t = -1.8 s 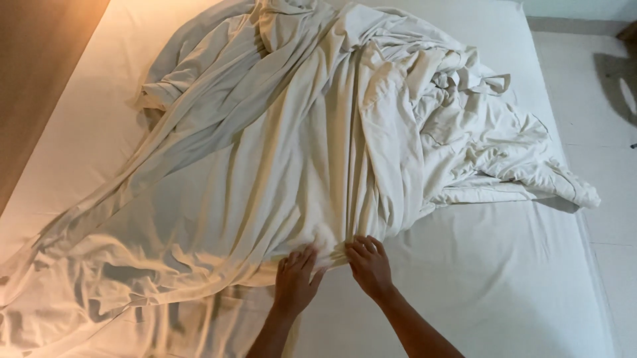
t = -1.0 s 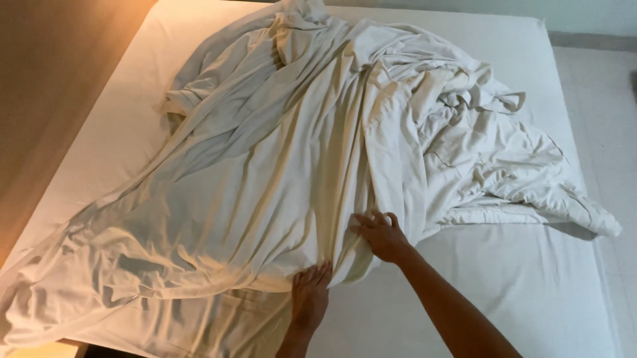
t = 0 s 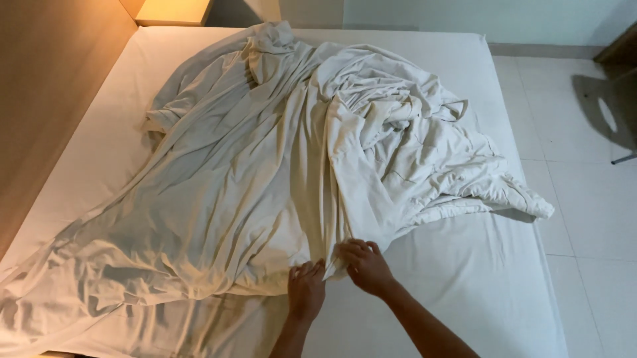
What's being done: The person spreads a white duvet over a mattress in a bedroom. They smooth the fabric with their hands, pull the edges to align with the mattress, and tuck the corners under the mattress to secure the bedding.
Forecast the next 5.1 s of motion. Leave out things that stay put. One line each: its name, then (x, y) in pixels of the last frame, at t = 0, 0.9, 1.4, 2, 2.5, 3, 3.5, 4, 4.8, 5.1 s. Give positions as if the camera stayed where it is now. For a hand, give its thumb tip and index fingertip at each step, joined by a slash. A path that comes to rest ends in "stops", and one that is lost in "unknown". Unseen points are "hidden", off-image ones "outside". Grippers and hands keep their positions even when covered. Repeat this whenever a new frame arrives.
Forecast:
white duvet: (284, 174) (264, 152) (280, 152) (319, 194) (320, 221) (356, 290) (377, 336) (447, 316) (554, 357) (551, 348)
left hand: (322, 280)/(324, 264) (335, 247)/(321, 226) (376, 216)/(371, 212) (438, 295)/(432, 282) outside/(446, 347) outside outside outside outside outside
right hand: (350, 267)/(340, 252) (396, 268)/(395, 260) (393, 281)/(390, 271) (443, 274)/(447, 243) (455, 285)/(443, 272) outside outside outside outside outside

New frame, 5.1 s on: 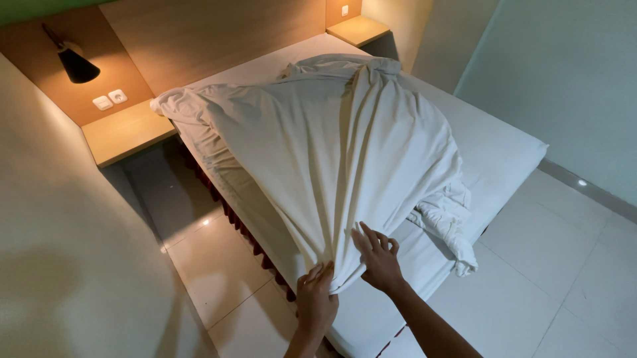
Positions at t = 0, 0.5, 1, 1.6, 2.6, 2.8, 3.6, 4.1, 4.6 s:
white duvet: (333, 154) (341, 153) (367, 160) (407, 175) (383, 169) (386, 169) (435, 172) (457, 170) (466, 170)
left hand: (331, 289)/(332, 264) (338, 298)/(341, 276) (425, 299)/(409, 254) (442, 306)/(453, 279) (472, 263)/(471, 237) (479, 263)/(481, 239) (527, 255)/(516, 211) (530, 235)/(529, 215) (545, 258)/(549, 233)
right hand: (367, 264)/(355, 229) (402, 250)/(395, 230) (421, 301)/(418, 263) (457, 289)/(468, 241) (500, 263)/(488, 237) (493, 244)/(481, 222) (550, 221)/(533, 206) (546, 231)/(537, 208) (553, 203)/(538, 187)

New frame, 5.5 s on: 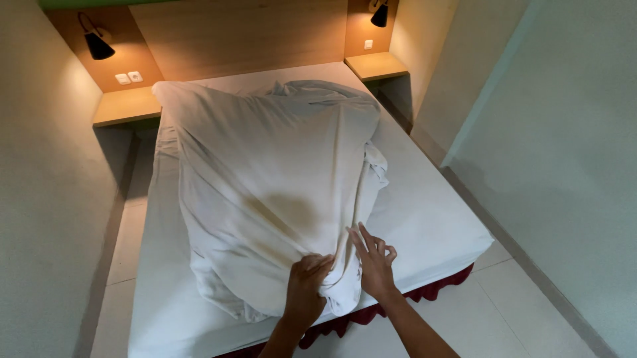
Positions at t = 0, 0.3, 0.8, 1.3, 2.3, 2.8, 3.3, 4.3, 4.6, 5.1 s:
white duvet: (274, 184) (279, 189) (267, 192) (271, 192) (269, 188) (286, 191) (289, 187) (303, 192) (327, 178) (333, 184)
left hand: (317, 288)/(331, 257) (322, 305)/(334, 273) (353, 303)/(344, 252) (320, 284)/(329, 256) (324, 309)/(340, 276) (329, 284)/(337, 264) (416, 291)/(408, 241) (423, 301)/(435, 275) (483, 298)/(473, 247) (459, 273)/(470, 249)
right hand: (372, 269)/(352, 230) (374, 256)/(350, 232) (374, 274)/(347, 246) (362, 273)/(342, 246) (371, 268)/(358, 232) (416, 274)/(408, 239) (423, 285)/(415, 250) (489, 273)/(485, 246) (496, 275)/(493, 255) (489, 279)/(487, 258)

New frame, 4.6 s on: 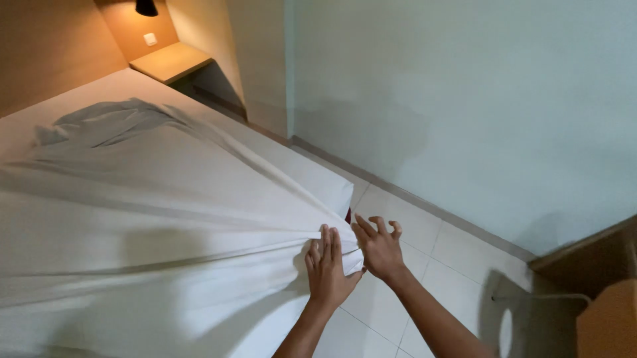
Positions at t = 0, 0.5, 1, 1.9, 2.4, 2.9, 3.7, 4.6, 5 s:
white duvet: (139, 219) (154, 222) (95, 254) (67, 268) (64, 271) (62, 282) (72, 271) (77, 247) (77, 247)
left hand: (359, 272)/(336, 227) (333, 257)/(334, 229) (310, 282)/(315, 256) (272, 276)/(271, 253) (279, 280)/(271, 251) (272, 285)/(273, 260) (303, 284)/(306, 261) (303, 283)/(296, 268) (272, 267)/(263, 250)
right hand: (364, 242)/(356, 224) (361, 247)/(354, 228) (308, 255)/(309, 221) (320, 248)/(306, 226) (315, 256)/(299, 235) (294, 270)/(280, 249) (353, 241)/(342, 218) (351, 249)/(345, 229) (358, 232)/(353, 211)

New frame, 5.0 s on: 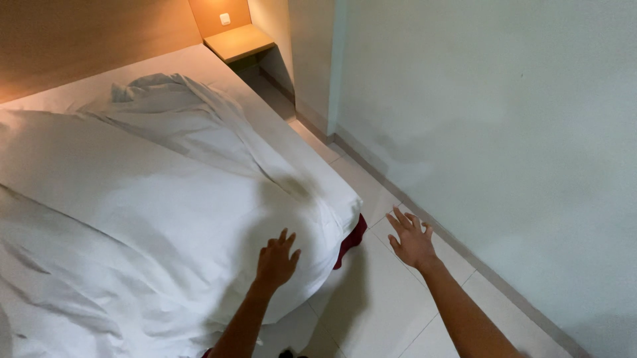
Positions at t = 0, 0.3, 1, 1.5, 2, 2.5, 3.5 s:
left hand: (298, 253)/(293, 236) (282, 228)/(273, 208) (288, 158)/(279, 144) (297, 135)/(285, 123) (299, 117)/(285, 107) (280, 109)/(265, 101) (231, 66)/(216, 61)
right hand: (391, 238)/(389, 215) (394, 216)/(393, 193) (393, 136)/(389, 116) (392, 107)/(387, 89) (380, 84)/(374, 68) (357, 69)/(348, 55) (282, 21)/(271, 7)

